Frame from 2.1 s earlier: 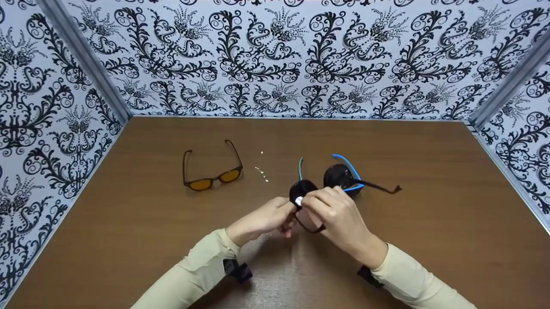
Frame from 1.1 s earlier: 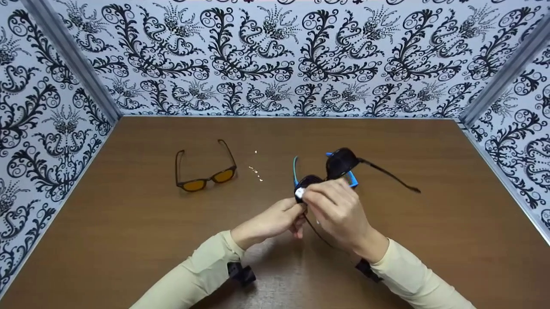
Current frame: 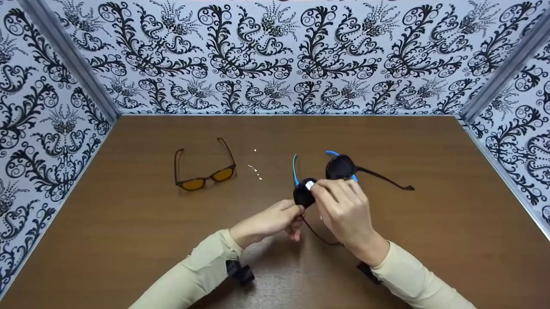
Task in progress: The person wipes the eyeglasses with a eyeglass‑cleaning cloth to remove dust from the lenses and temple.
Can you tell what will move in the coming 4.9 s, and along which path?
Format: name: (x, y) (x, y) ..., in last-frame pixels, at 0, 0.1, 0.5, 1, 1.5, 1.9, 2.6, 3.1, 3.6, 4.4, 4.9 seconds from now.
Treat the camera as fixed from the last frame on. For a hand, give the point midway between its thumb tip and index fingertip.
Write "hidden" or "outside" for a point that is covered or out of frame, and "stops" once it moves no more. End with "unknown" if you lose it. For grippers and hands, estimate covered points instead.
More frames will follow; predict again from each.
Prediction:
white cleaning cloth: (309, 185) (306, 186) (308, 192) (331, 169) (333, 174) (341, 194) (336, 198) (334, 191) (338, 184) stops
left hand: (304, 217) (305, 218) (302, 211) (296, 209) (299, 210) (299, 214) (299, 218) (301, 219) (300, 220) (300, 218) (295, 215)
right hand: (315, 192) (313, 192) (315, 195) (337, 172) (334, 165) (340, 177) (337, 182) (334, 178) (342, 172) (332, 177) (341, 173)

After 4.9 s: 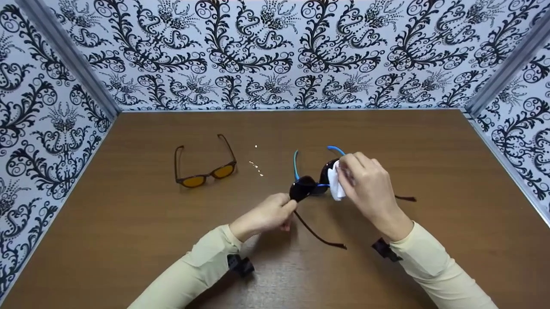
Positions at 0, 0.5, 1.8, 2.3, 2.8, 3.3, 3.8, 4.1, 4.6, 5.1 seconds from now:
black sunglasses: (317, 183) (301, 174) (288, 162) (299, 169) (304, 176) (301, 175) (292, 167) (290, 166) (291, 169) (295, 172)
white cleaning cloth: (336, 183) (354, 176) (348, 187) (343, 182) (341, 177) (340, 182) (337, 197) (331, 206) (321, 221) (315, 226)
left hand: (296, 212) (281, 203) (266, 190) (276, 195) (280, 201) (276, 197) (269, 191) (268, 191) (269, 193) (271, 195)
right hand: (343, 169) (360, 158) (355, 170) (349, 167) (346, 163) (340, 172) (334, 185) (327, 194) (317, 209) (314, 211)

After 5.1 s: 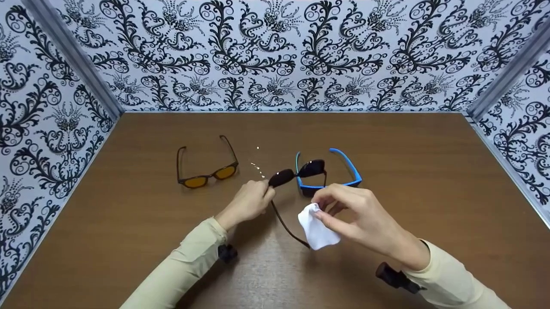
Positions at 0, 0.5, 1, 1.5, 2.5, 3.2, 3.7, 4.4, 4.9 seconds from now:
black sunglasses: (297, 174) (300, 178) (298, 177) (304, 183) (304, 185) (301, 180) (299, 176) (308, 185) (307, 186)
white cleaning cloth: (317, 227) (309, 219) (320, 218) (331, 202) (334, 206) (330, 243) (338, 229) (341, 205) (339, 210)
left hand: (272, 197) (276, 199) (274, 199) (278, 203) (278, 202) (273, 188) (273, 188) (281, 201) (282, 205)
right hand: (316, 213) (311, 206) (321, 202) (335, 187) (335, 195) (329, 230) (336, 218) (342, 193) (341, 198)

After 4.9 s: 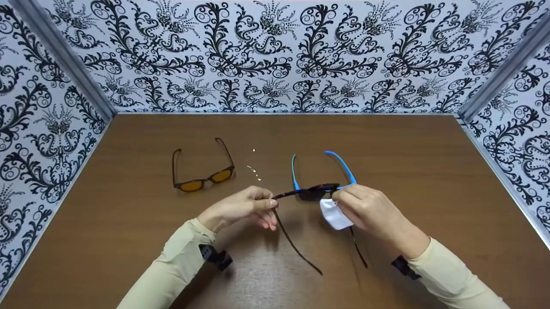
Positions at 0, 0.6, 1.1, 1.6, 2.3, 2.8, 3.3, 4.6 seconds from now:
black sunglasses: (303, 191) (297, 171) (297, 172) (308, 178) (315, 183) (308, 176) (302, 172) (295, 168)
white cleaning cloth: (335, 215) (326, 237) (305, 227) (295, 217) (296, 215) (300, 221) (311, 233) (311, 234)
left hand: (279, 210) (277, 200) (279, 199) (288, 202) (293, 206) (288, 199) (282, 193) (275, 190)
right hand: (337, 203) (325, 228) (308, 221) (297, 210) (296, 210) (298, 214) (307, 225) (311, 225)

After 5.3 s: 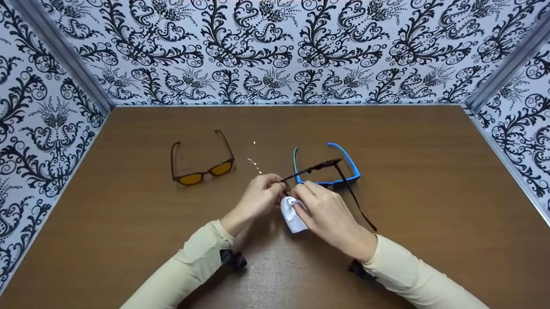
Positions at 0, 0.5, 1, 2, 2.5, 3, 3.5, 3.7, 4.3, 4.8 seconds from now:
black sunglasses: (310, 169) (311, 170) (290, 161) (242, 130) (249, 110) (282, 134) (288, 141) stops
white cleaning cloth: (293, 215) (294, 218) (313, 233) (329, 222) (330, 218) (335, 218) (344, 220) (346, 220) (353, 217) (363, 204)
left hand: (288, 191) (286, 191) (268, 185) (222, 154) (224, 130) (253, 147) (267, 154) (269, 156) (283, 160) (303, 186)
right hand: (297, 204) (297, 206) (314, 219) (333, 213) (333, 210) (337, 209) (346, 212) (348, 212) (355, 207) (366, 195)

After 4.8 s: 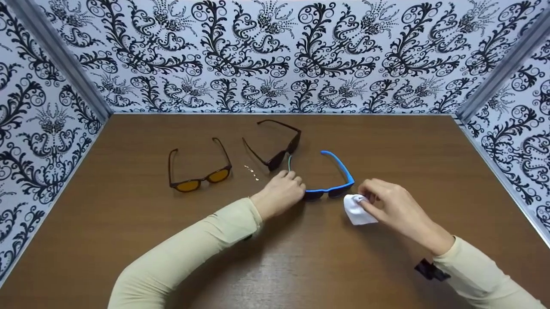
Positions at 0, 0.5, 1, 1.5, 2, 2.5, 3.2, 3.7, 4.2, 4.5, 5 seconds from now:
blue-framed sunglasses: (325, 191) (326, 194) (330, 182) (331, 170) (318, 167) (311, 165) (321, 175) (329, 183) (328, 190) stops
white cleaning cloth: (358, 210) (363, 208) (361, 204) (343, 190) (326, 184) (319, 190) (315, 205) (314, 211) (331, 214) (319, 222) (331, 209)
left hand: (299, 193) (298, 200) (297, 199) (312, 202) (308, 205) (302, 205) unknown
right hand: (361, 201) (365, 200) (365, 196) (351, 178) (320, 183) (318, 202) (319, 211) (318, 217) (326, 213) (319, 228) (326, 211)

